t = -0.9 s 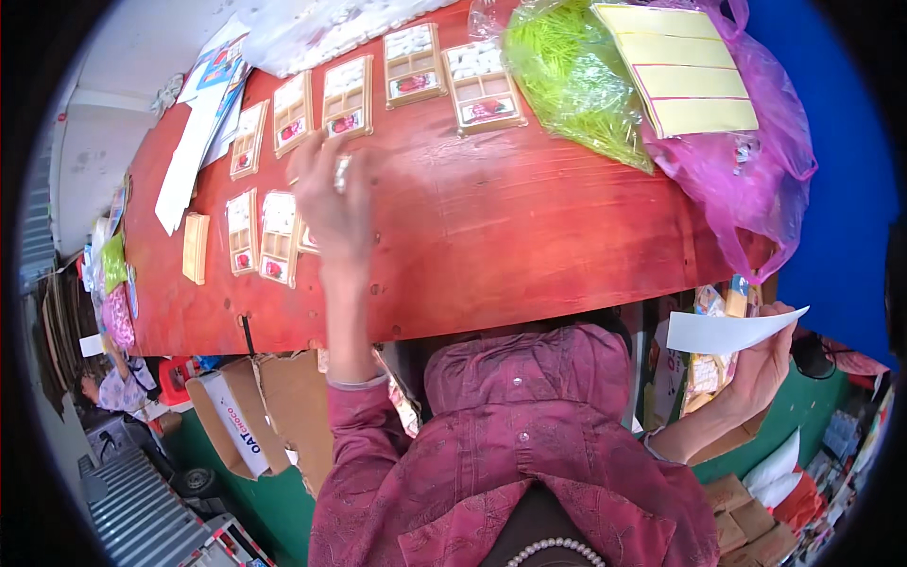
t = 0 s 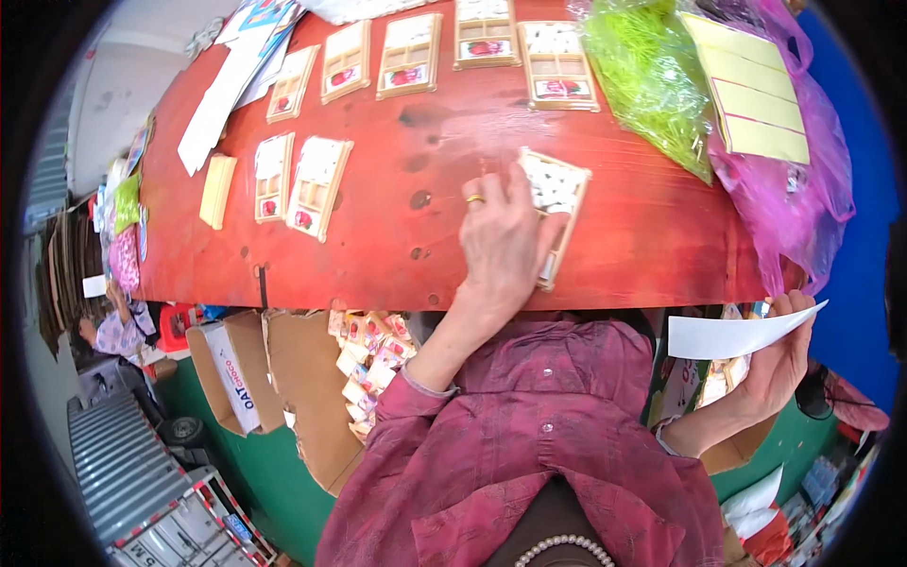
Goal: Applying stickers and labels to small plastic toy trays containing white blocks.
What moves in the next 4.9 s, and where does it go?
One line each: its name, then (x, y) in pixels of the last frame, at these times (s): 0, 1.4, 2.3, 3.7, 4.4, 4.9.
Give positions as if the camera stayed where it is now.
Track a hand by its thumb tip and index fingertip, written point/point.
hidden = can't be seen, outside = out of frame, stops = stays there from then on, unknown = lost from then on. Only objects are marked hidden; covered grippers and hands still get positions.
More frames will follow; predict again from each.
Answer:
beige toy tray with white blocks: (547, 213) (547, 208) (547, 208) (513, 256) (483, 297) (499, 285)
yellow printed label strip: (740, 336) (539, 266) (532, 230) (501, 277) (483, 314) (484, 314)
left hand: (552, 219)/(513, 169) (503, 253)/(515, 217) (496, 210)/(492, 203) (470, 283)/(459, 277) (451, 330)/(450, 307) (443, 322)/(439, 283)
right hand: (803, 310)/(805, 320) (592, 299)/(598, 279) (571, 236)/(591, 210) (539, 274)/(567, 233) (521, 309)/(536, 255) (532, 310)/(541, 253)

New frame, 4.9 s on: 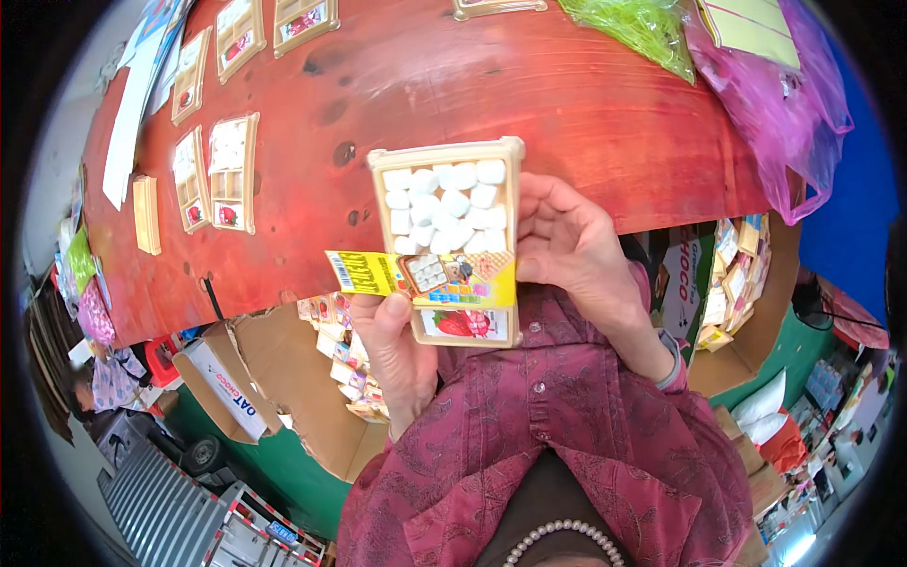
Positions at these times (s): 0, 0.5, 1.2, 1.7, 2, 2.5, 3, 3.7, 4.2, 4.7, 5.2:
beige toy tray with white blocks: (453, 244) (493, 239) (612, 349) (613, 363) (611, 362) (579, 330) (423, 294) hidden hidden hidden hidden
yellow printed label strip: (446, 276) (459, 293) (552, 342) (570, 333) (573, 332) (538, 337) (450, 307) hidden hidden hidden hidden
pale yellow sticker sheet: (751, 23) (751, 23) (751, 23) (751, 23) (751, 23) (751, 23) (751, 23) (751, 23) outside hidden (686, 177)
left hand: (399, 298)/(386, 249) (429, 310)/(413, 282) (545, 375)/(539, 332) (557, 331)/(559, 290) (565, 326)/(559, 284) (550, 296)/(543, 285) (447, 313)/(451, 284) (340, 359)/(348, 360) (320, 321)/(320, 309) (379, 290)/(385, 273) (527, 217)/(573, 174)
right hand: (506, 262)/(503, 186) (517, 276)/(502, 247) (604, 326)/(584, 313) (612, 326)/(583, 308) (614, 326)/(580, 304) (566, 311)/(552, 295) (485, 294)/(465, 253) (675, 132)/(683, 99) (740, 49)/(737, 23) unknown

